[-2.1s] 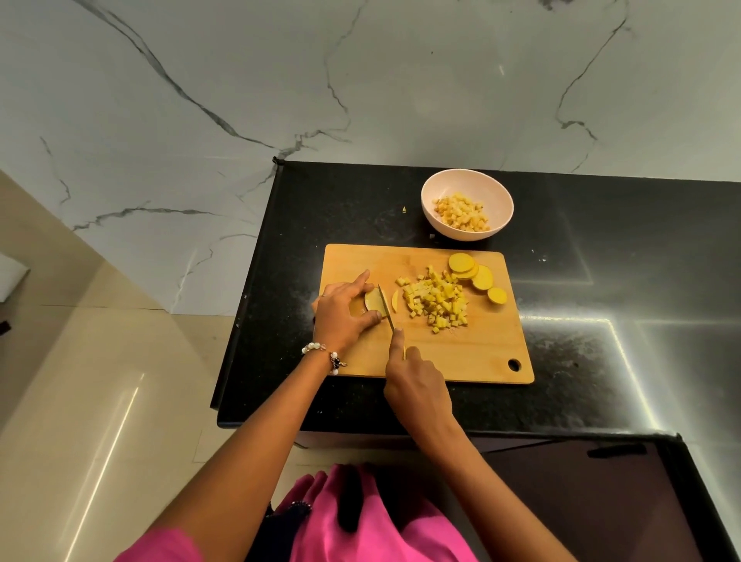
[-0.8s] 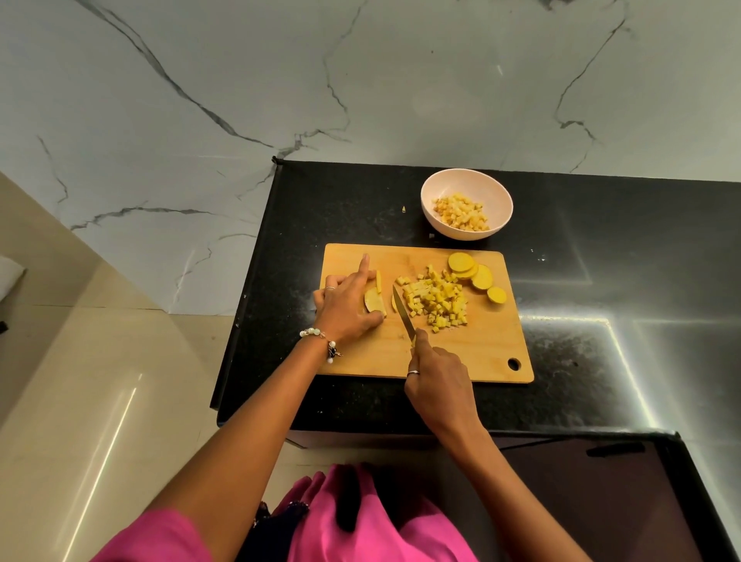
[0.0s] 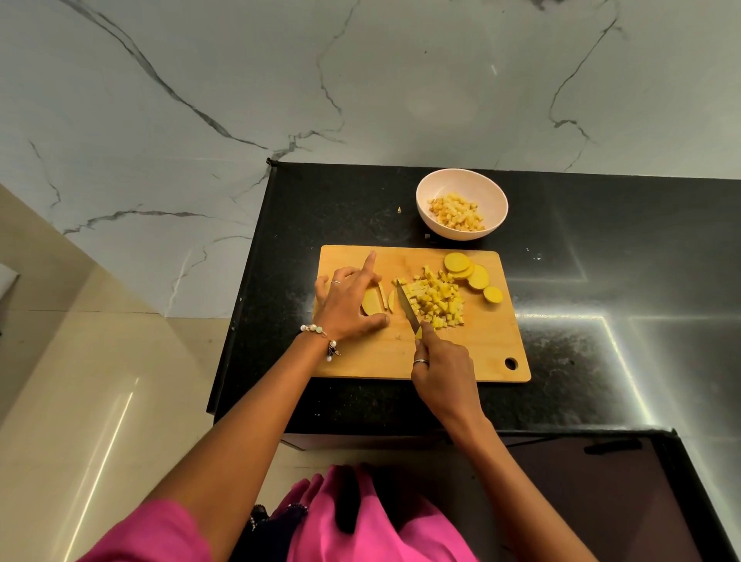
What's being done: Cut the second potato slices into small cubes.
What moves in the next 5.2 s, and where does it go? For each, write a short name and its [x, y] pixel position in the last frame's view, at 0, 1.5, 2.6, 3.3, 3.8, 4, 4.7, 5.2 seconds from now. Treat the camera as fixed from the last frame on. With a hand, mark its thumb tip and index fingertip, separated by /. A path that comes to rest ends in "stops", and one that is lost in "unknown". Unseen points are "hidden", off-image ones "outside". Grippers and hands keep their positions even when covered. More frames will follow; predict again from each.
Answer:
small kitchen knife: [413, 320] [384, 313] [385, 317] [384, 319] [375, 313] [375, 321] [420, 318] [423, 316]
left hand: [390, 314]/[370, 249] [371, 309]/[363, 283] [371, 310]/[362, 283] [370, 310]/[360, 287] [368, 307]/[361, 289] [370, 306]/[361, 290] [394, 313]/[375, 258] [405, 314]/[396, 285]
right hand: [420, 339]/[424, 311] [391, 338]/[393, 298] [391, 340]/[394, 305] [390, 349]/[394, 308] [383, 343]/[385, 302] [384, 358]/[384, 316] [426, 341]/[433, 312] [429, 338]/[436, 312]

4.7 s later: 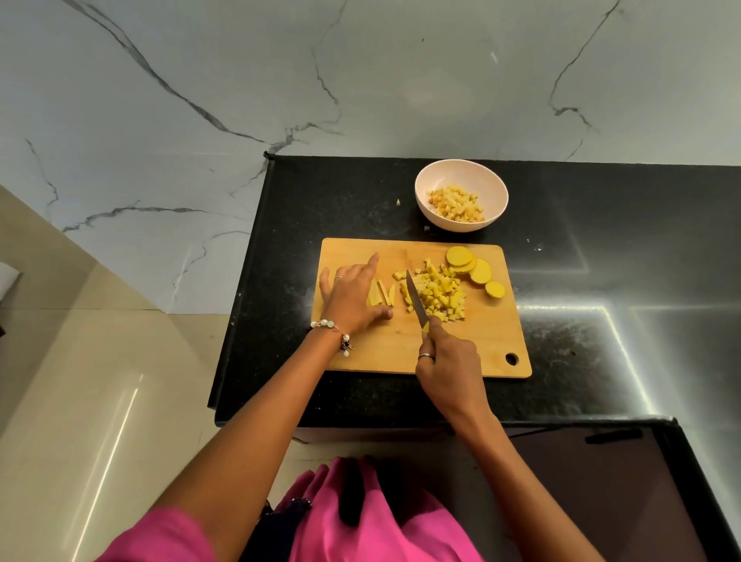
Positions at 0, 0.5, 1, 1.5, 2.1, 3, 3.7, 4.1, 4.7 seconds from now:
small kitchen knife: [420, 311] [423, 309] [414, 315] [415, 311] [423, 310] [410, 305] [394, 306] [398, 306] [403, 308]
left hand: [394, 306]/[375, 251] [406, 306]/[396, 277] [384, 294]/[358, 273] [396, 297]/[363, 279] [385, 293]/[368, 269] [382, 300]/[371, 272] [382, 297]/[369, 266] [381, 296]/[373, 277] [381, 301]/[372, 283]
right hand: [427, 333]/[433, 304] [429, 330]/[436, 304] [420, 333]/[425, 304] [422, 327]/[426, 300] [430, 329]/[435, 303] [417, 332]/[422, 295] [402, 329]/[404, 295] [404, 332]/[409, 300] [410, 334]/[412, 298]

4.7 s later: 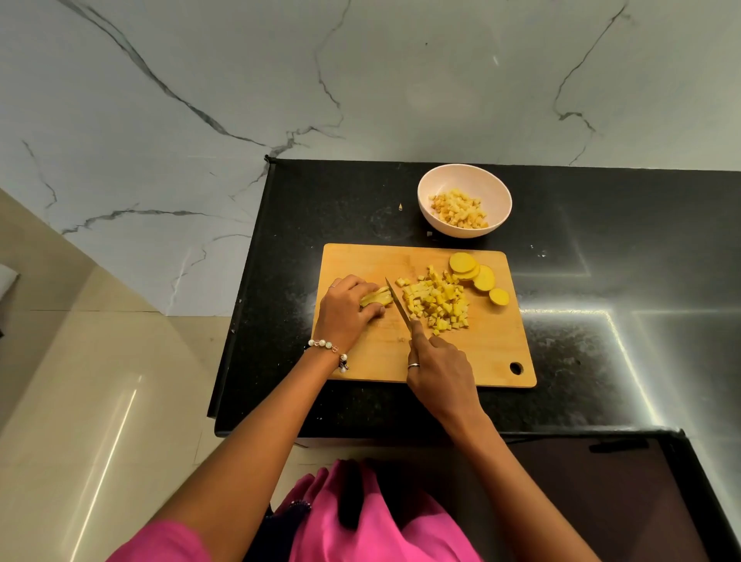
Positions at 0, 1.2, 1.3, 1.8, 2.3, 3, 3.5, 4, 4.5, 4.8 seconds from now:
small kitchen knife: [405, 316] [400, 314] [394, 311] [384, 303] [394, 318] [379, 303] [396, 318] [379, 314] [380, 326] [389, 322]
left hand: [383, 308]/[374, 290] [379, 306]/[373, 289] [379, 308]/[372, 287] [378, 305]/[373, 287] [376, 307]/[369, 290] [372, 307]/[368, 300] [372, 306]/[365, 293] [365, 305]/[358, 285] [366, 303]/[354, 275] [368, 306]/[355, 277]
right hand: [413, 343]/[415, 306] [409, 355]/[413, 327] [401, 340]/[404, 306] [402, 349]/[397, 315] [402, 369]/[407, 333] [397, 355]/[394, 322] [408, 355]/[411, 316] [386, 340]/[389, 303] [402, 395]/[401, 347] [401, 365]/[404, 326]

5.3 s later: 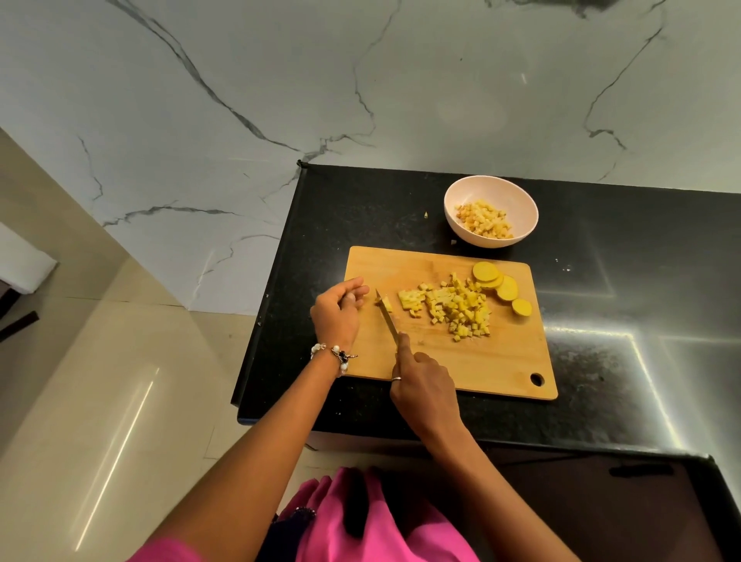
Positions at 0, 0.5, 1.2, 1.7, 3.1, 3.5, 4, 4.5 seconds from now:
small kitchen knife: [393, 327] [428, 323] [470, 317] [505, 304] [531, 291] [495, 288] [410, 324] [409, 325]
yellow potato slice: [485, 271] [485, 271] [485, 271] [485, 271] [488, 267] [429, 273] [389, 308] [387, 308]
left hand: [348, 292]/[355, 278] [356, 300]/[363, 283] [397, 310]/[420, 285] [440, 276]/[453, 269] [492, 275]/[492, 239] [438, 280]/[426, 243] [398, 320]/[383, 278] [396, 318]/[376, 272]
right hand: [400, 356]/[403, 315] [437, 349]/[440, 312] [485, 332]/[483, 311] [518, 324]/[519, 305] [542, 306]/[545, 292] [505, 303]/[507, 284] [420, 343]/[423, 313] [416, 357]/[419, 322]

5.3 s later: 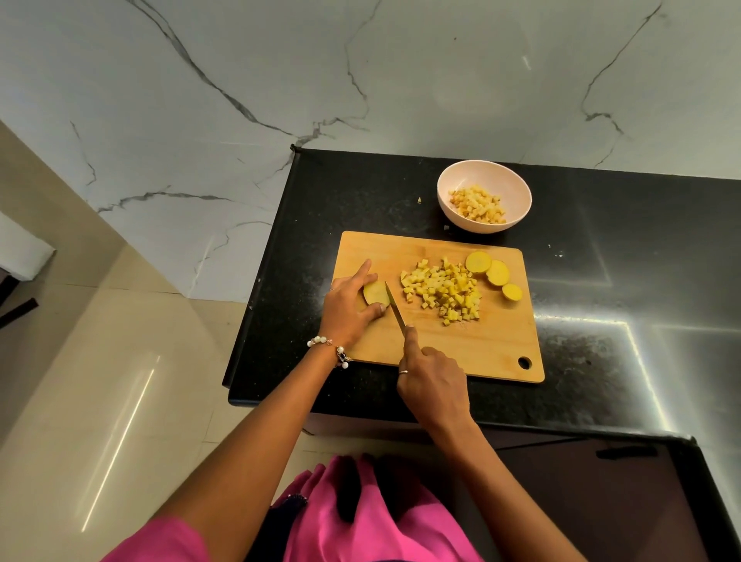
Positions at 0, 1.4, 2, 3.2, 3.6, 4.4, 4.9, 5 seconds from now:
small kitchen knife: [401, 319] [402, 309] [391, 313] [388, 307] [384, 307] [391, 322] [378, 309] [381, 315]
left hand: [386, 304]/[366, 257] [382, 303]/[371, 262] [383, 302]/[369, 263] [378, 304]/[362, 261] [374, 301]/[356, 262] [374, 301]/[343, 257] [373, 297]/[340, 261] [373, 296]/[337, 262]
right hand: [408, 353]/[411, 312] [410, 332]/[412, 297] [402, 365]/[404, 321] [396, 336]/[398, 297] [392, 337]/[394, 298] [400, 352]/[400, 312] [394, 342]/[388, 301] [398, 349]/[390, 306]

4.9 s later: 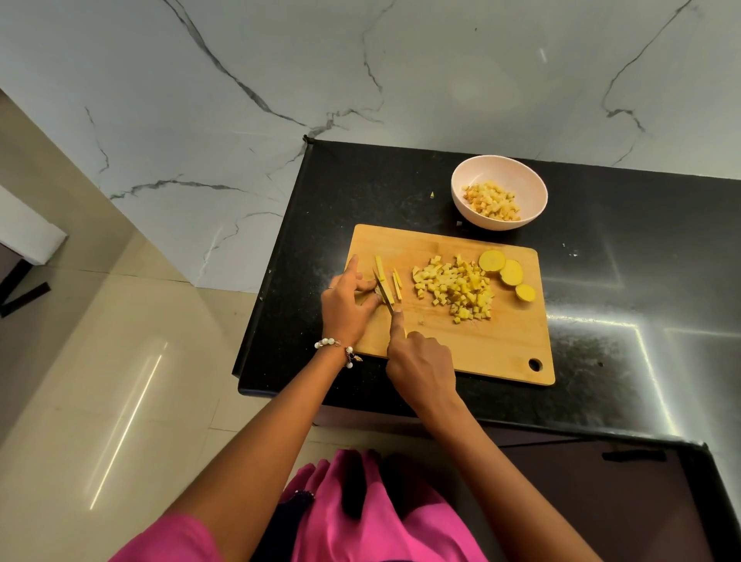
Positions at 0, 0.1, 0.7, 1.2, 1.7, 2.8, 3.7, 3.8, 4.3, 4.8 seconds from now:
small kitchen knife: [389, 304] [392, 310] [392, 298] [404, 324] [428, 302] [430, 297] [429, 294] [428, 292] [434, 293] [441, 291]
yellow potato slice: [383, 287] [385, 288] [383, 288] [384, 288] [385, 288] [389, 289] [391, 290] [391, 291] [394, 291] [398, 285]
left hand: [384, 291]/[351, 255] [384, 291]/[348, 255] [383, 292]/[344, 257] [381, 291]/[347, 255] [375, 274]/[377, 236] [393, 276]/[392, 248] [409, 303]/[402, 273] [408, 306]/[405, 276] [409, 300]/[411, 258] [415, 298]/[399, 301]
right hand: [404, 337]/[400, 296] [408, 345]/[401, 301] [401, 320]/[399, 285] [415, 338]/[411, 319] [436, 314]/[435, 292] [438, 308]/[439, 288] [438, 305]/[440, 284] [438, 303]/[438, 283] [443, 303]/[443, 283] [448, 304]/[453, 285]

